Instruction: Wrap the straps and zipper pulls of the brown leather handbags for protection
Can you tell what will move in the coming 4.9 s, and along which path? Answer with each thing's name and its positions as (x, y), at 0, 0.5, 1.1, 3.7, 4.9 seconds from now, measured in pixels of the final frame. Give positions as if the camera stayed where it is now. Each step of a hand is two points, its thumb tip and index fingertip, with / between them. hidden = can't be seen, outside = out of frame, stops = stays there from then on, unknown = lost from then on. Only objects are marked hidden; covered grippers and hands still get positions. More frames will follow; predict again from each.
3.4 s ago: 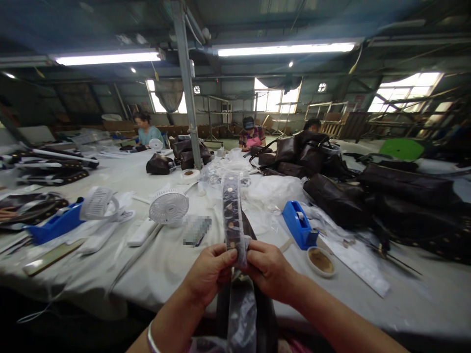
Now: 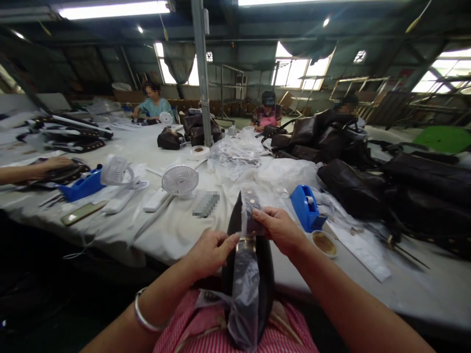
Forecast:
brown leather handbag with plastic-wrapped strap: (248, 267) (243, 259) (246, 261) (244, 244) hidden
right hand: (251, 210)/(251, 221) (265, 206)/(266, 215) (254, 245)/(260, 258) (248, 273)/(237, 259) (280, 240)/(281, 240)

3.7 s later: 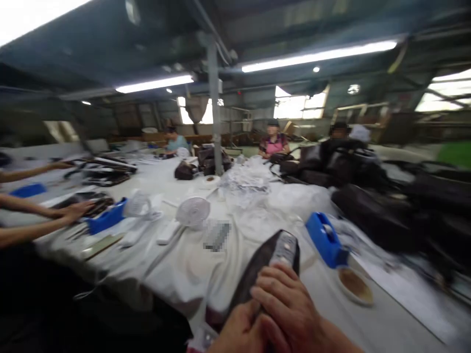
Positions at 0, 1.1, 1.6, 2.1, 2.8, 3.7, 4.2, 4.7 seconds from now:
brown leather handbag with plastic-wrapped strap: (259, 284) hidden hidden (274, 284) (274, 299) (271, 298) (271, 294) (274, 293)
tan paper strip: (309, 262) (309, 262) (309, 262) (309, 262) (328, 278) (322, 263) (332, 254) (325, 259)
right hand: (265, 321)/(252, 301) (302, 281)/(302, 281) (307, 273)/(306, 274) (304, 264)/(306, 260) (302, 260)/(302, 254) (305, 258)/(307, 254) (318, 234)/(316, 235) unknown

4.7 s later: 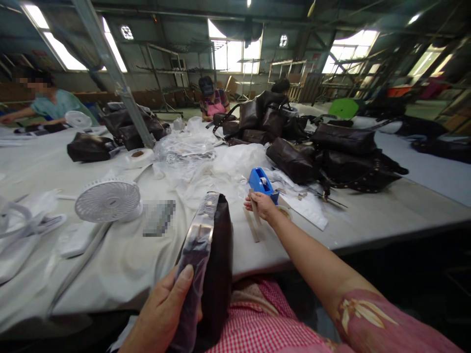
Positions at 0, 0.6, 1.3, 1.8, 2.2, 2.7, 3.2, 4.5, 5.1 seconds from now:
brown leather handbag with plastic-wrapped strap: (205, 269) (202, 270) (188, 275) (173, 289) (174, 292) (173, 297) (166, 301) (171, 304) (175, 302)
tan paper strip: (246, 222) (217, 255) (188, 278) (120, 291) (108, 306) (108, 305) (99, 311) (125, 320) (139, 320)
left hand: (194, 265)/(199, 289) (186, 262)/(195, 281) (186, 268)/(197, 281) (174, 279)/(189, 289) (180, 281)/(191, 293) (180, 280)/(191, 294) (185, 280)/(195, 294) (196, 289)/(205, 293) (200, 289)/(202, 301)

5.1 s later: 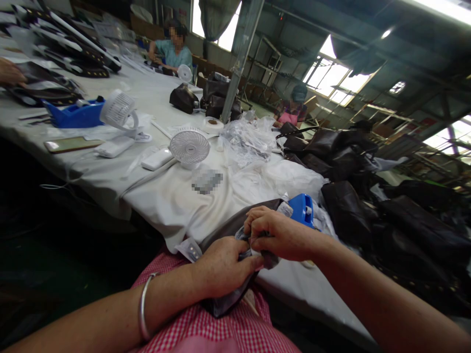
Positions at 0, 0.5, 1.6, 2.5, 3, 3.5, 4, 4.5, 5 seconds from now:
brown leather handbag with plastic-wrapped strap: (237, 253) (237, 253) (236, 255) (236, 256) (237, 254) (243, 249) (252, 252) (252, 252) (248, 256)
tan paper strip: (255, 249) (251, 239) (252, 243) (250, 241) (252, 241) (250, 242) (252, 247) (253, 248) (260, 258)
left hand: (262, 259)/(252, 268) (261, 253)/(251, 268) (260, 256)/(254, 266) (259, 258)/(249, 268) (259, 257)/(252, 266) (260, 259)/(252, 264) (260, 246)/(246, 262) (263, 248)/(255, 260) (258, 258)/(257, 249)
right hand: (254, 244)/(254, 250) (257, 238)/(252, 231) (255, 243)/(250, 242) (256, 254)/(255, 254) (256, 255)/(253, 258) (270, 271)/(265, 273) (316, 276)/(317, 286) (307, 236)/(304, 227) (267, 233)/(256, 233)

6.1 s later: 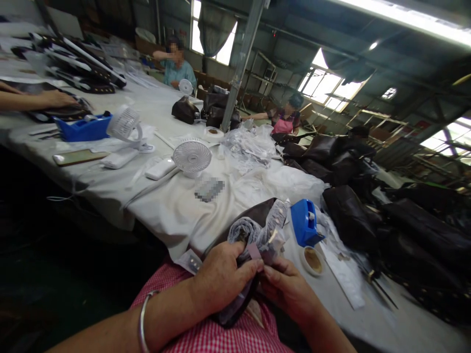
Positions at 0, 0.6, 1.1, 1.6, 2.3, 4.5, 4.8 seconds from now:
brown leather handbag with plastic-wrapped strap: (246, 257) (242, 263) (239, 263) (240, 266) (240, 267) (243, 258) (242, 259)
tan paper strip: (254, 253) (257, 262) (261, 269) (260, 269) (258, 268) (254, 254) (258, 264)
left hand: (259, 261)/(250, 268) (263, 269)/(262, 264) (263, 272)/(262, 264) (260, 280)/(263, 274) (263, 274)/(255, 284) (269, 269)/(265, 278) (267, 276)/(259, 289)
right hand: (263, 268)/(255, 268) (255, 250)/(248, 249) (257, 252)/(259, 258) (245, 270)/(249, 271) (256, 252)/(257, 258) (251, 256)/(262, 267) (252, 259)/(267, 272)

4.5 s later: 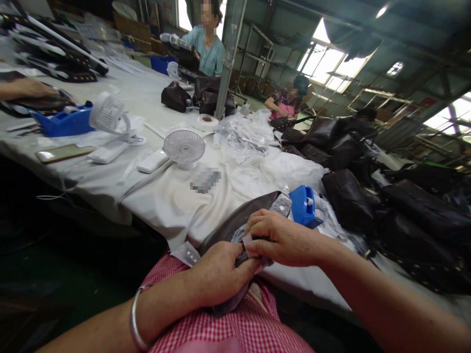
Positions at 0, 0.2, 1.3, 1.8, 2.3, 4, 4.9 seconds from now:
brown leather handbag with plastic-wrapped strap: (237, 249) (236, 250) (240, 252) (242, 251) (247, 250) (267, 246) (254, 242)
tan paper strip: (249, 244) (253, 254) (257, 263) (255, 263) hidden (265, 246) (262, 238)
left hand: (264, 259)/(260, 267) (262, 266)/(255, 278) (267, 272)/(261, 280) (265, 268)/(262, 276) (260, 261)/(263, 270) (269, 247)/(266, 255) (259, 243)/(257, 248)
right hand: (245, 247)/(257, 257) (247, 249)/(261, 262) (255, 257)/(263, 265) (263, 285)/(258, 276) (263, 267)/(252, 262) (328, 223)/(326, 224) (268, 237)/(271, 257)

